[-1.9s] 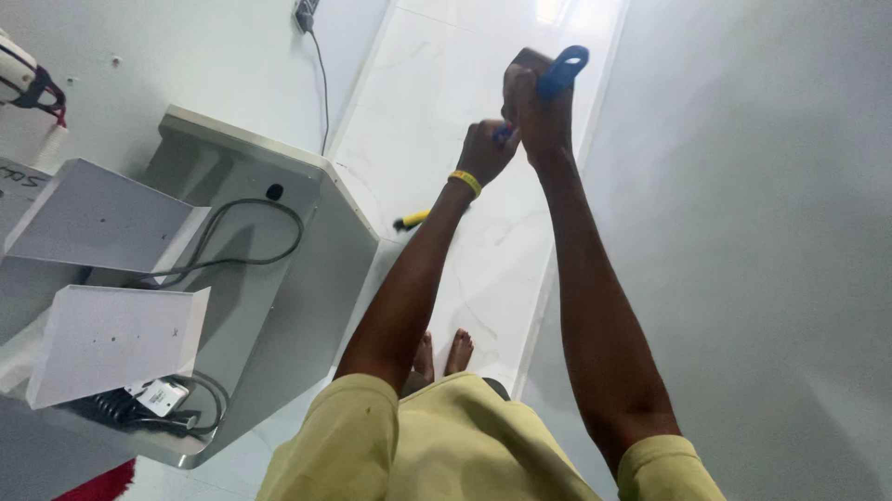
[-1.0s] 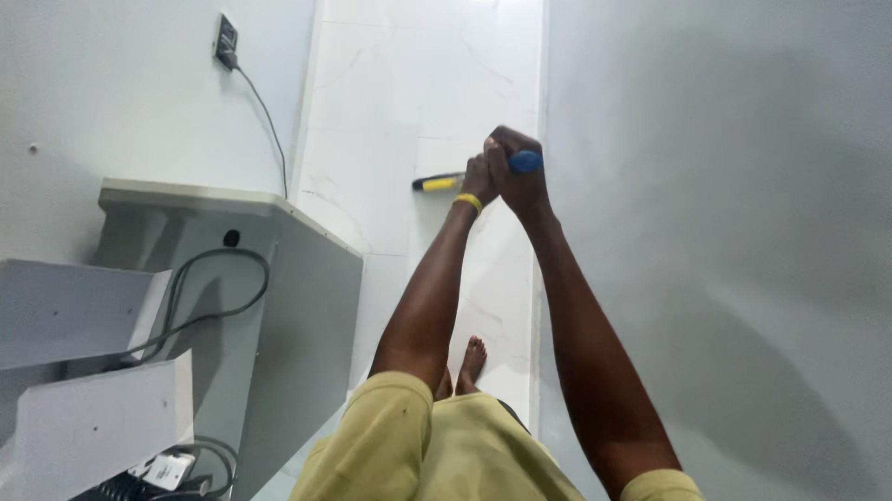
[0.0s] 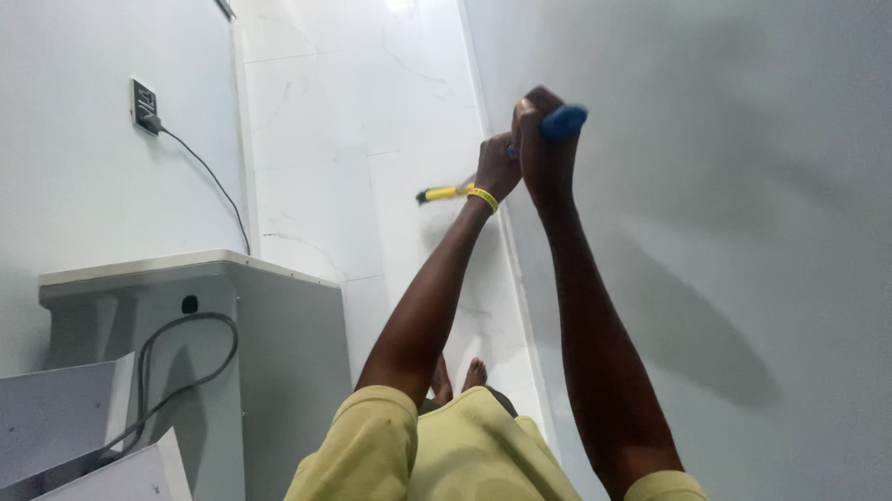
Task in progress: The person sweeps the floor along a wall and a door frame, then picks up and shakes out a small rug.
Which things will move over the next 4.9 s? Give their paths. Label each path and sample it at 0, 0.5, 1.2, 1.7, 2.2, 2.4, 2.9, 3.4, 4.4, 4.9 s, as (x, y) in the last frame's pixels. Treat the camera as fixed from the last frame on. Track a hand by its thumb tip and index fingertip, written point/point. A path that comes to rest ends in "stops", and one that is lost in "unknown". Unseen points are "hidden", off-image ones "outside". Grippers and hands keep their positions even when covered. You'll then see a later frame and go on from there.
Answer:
broom with blue handle and yellow head: (556, 125) (597, 132) (584, 163) (547, 174) (543, 217) (552, 209) (517, 203) (442, 214) (379, 299) (408, 310)
left hand: (529, 143)/(519, 153) (563, 171)/(549, 178) (550, 188)/(537, 195) (526, 206)/(517, 211) (521, 246)/(511, 250) (527, 226)/(517, 228) (498, 234)/(491, 242) (448, 245)/(440, 257) (383, 272)/(379, 274) (402, 278)/(399, 279)
right hand: (526, 111)/(528, 133) (569, 121)/(565, 144) (562, 154)/(559, 177) (516, 185)/(514, 206) (514, 224)/(515, 245) (522, 215)/(524, 236) (486, 228)/(482, 246) (404, 242)/(411, 262) (320, 337)/(335, 347) (360, 348)/(371, 357)

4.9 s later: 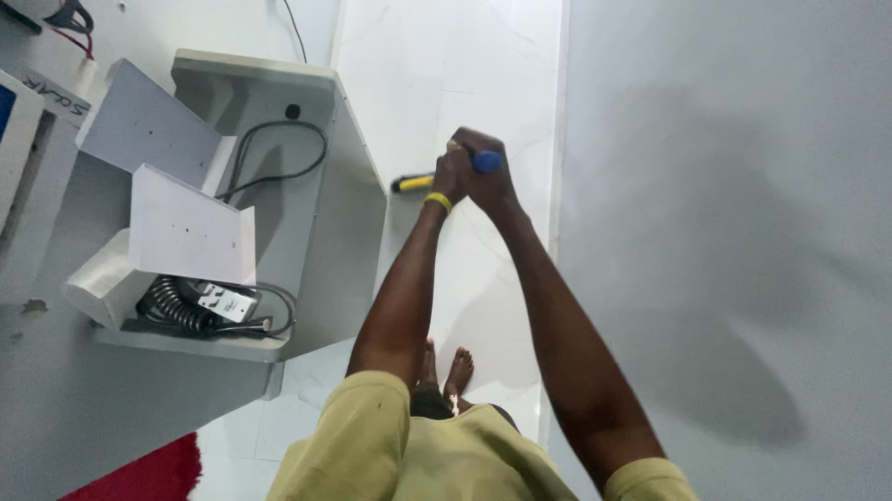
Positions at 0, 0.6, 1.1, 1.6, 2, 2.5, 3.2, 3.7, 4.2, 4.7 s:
broom with blue handle and yellow head: (484, 163) (510, 165) (574, 147) (641, 154) (620, 206) (609, 255) (607, 244) (580, 239) (538, 224) (522, 213)
left hand: (474, 156)/(469, 158) (501, 159)/(498, 164) (544, 159)/(537, 164) (589, 187)/(578, 188) (591, 223)/(580, 229) (595, 231)/(588, 224) (587, 256)/(579, 263) (566, 242)/(558, 236) (536, 214)/(534, 206) (512, 219)/(505, 210)
right hand: (456, 142)/(461, 156) (480, 143)/(485, 160) (549, 124)/(545, 144) (608, 140)/(601, 160) (594, 191)/(599, 208) (600, 231)/(596, 250) (588, 233)/(583, 249) (563, 231)/(562, 250) (518, 222)/(521, 237) (486, 216)/(480, 232)

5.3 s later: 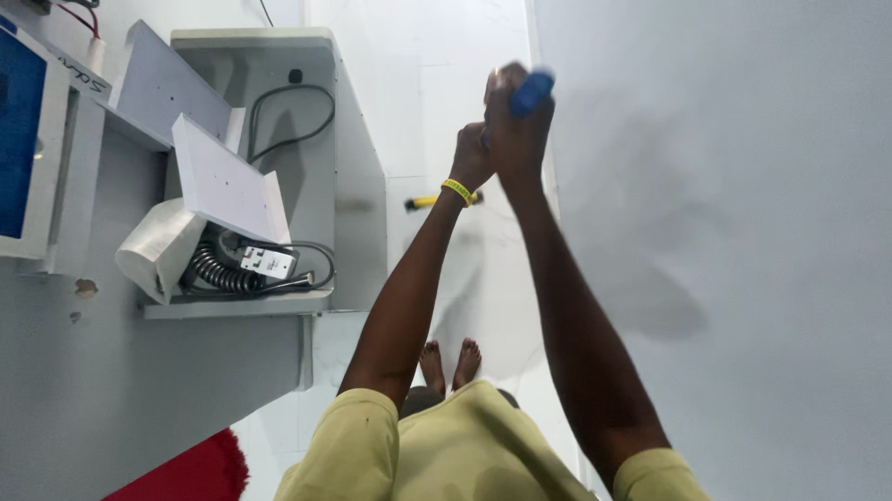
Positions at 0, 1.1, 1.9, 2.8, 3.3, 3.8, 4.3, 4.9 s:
broom with blue handle and yellow head: (527, 97) (476, 156) (591, 129) (625, 197) (651, 224) (699, 227) (686, 225) (623, 218)
left hand: (503, 139)/(496, 145) (476, 180)/(469, 181) (556, 172)/(542, 178) (591, 208)/(582, 214) (620, 212)/(610, 215) (643, 236)/(636, 237) (629, 251)/(618, 253) (581, 233)/(568, 241)
right hand: (500, 85)/(495, 106) (444, 151)/(450, 168) (555, 137)/(554, 152) (612, 181)/(610, 202) (643, 192)/(637, 210) (681, 209)/(674, 229) (665, 231)/(655, 248) (600, 228)/(590, 245)

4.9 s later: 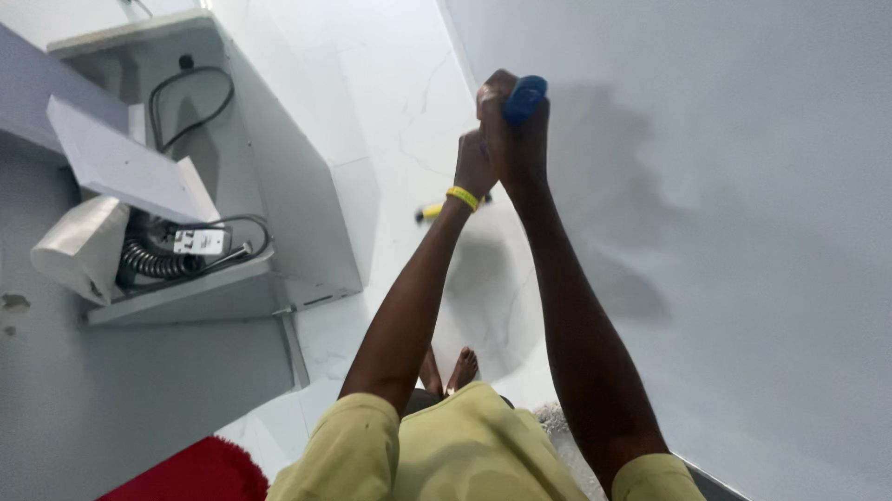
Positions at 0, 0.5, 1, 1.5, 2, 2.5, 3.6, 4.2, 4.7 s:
broom with blue handle and yellow head: (521, 103) (470, 95) (415, 121) (381, 133) (381, 108) (378, 148) (382, 200) (394, 191) (440, 206)
left hand: (499, 140)/(492, 153) (464, 146)/(454, 160) (416, 143)/(413, 148) (363, 124)/(376, 125) (375, 128)/(371, 137) (382, 168)/(377, 178) (387, 211)/(386, 223) (410, 213)/(407, 216) (443, 205)/(440, 206)
right hand: (487, 103)/(483, 123) (430, 97)/(430, 116) (368, 107)/(381, 124) (331, 111)/(340, 120) (320, 98)/(326, 112) (314, 145)/(321, 164) (334, 219)/(345, 234) (347, 209)/(360, 221) (399, 210)/(407, 222)

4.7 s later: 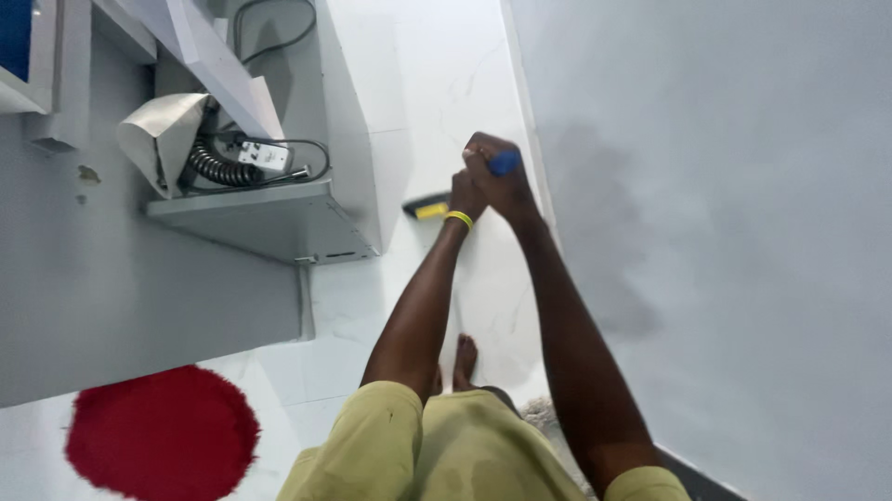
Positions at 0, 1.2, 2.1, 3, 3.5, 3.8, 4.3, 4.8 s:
broom with blue handle and yellow head: (500, 163) (584, 177) (702, 159) (670, 254) (662, 257) (677, 204) (572, 201) (537, 211)
left hand: (497, 170)/(492, 171) (573, 188)/(561, 174) (631, 196)/(616, 198) (625, 267)/(615, 266) (617, 262)/(609, 261) (614, 241)/(602, 242) (554, 233)/(550, 236) (520, 237)/(511, 242)
right hand: (472, 149)/(476, 162) (575, 164)/(577, 175) (677, 152)/(670, 167) (669, 244)/(665, 258) (650, 244)/(646, 258) (652, 209)/(643, 229) (560, 207)/(559, 218) (506, 216)/(510, 231)

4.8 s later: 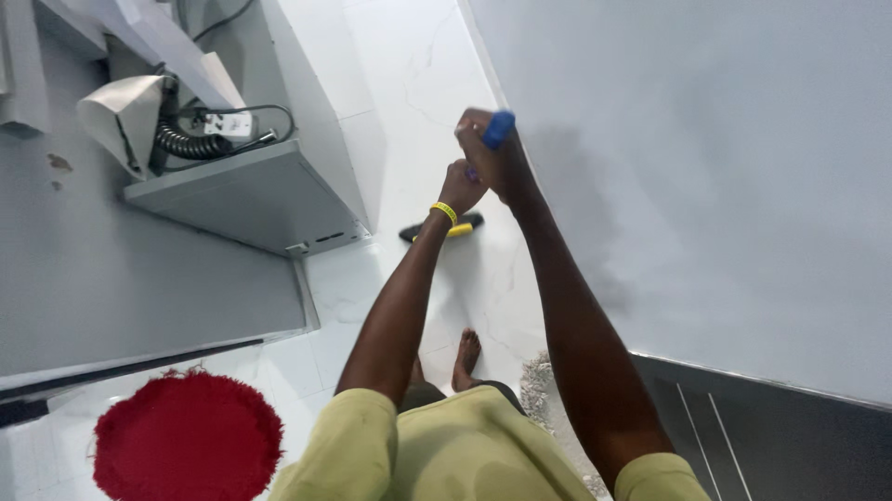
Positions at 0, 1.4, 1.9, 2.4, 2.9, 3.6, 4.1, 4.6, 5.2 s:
broom with blue handle and yellow head: (496, 132) (439, 183) (429, 177) (418, 231) (400, 269) (358, 317) (370, 307) (441, 277) (509, 277)
left hand: (488, 172)/(481, 178) (433, 182)/(427, 184) (424, 208)/(415, 212) (414, 236)/(410, 242) (396, 266)/(395, 272) (360, 290)/(360, 291) (366, 274)/(375, 279) (434, 254)/(434, 256) (507, 256)/(484, 243)
right hand: (462, 128)/(468, 143) (387, 186)/(397, 201) (372, 199)/(380, 216) (356, 257)/(363, 272) (346, 307)/(349, 317) (299, 344)/(303, 348) (303, 334)/(316, 347) (387, 292)/(391, 300) (488, 270)/(491, 276)

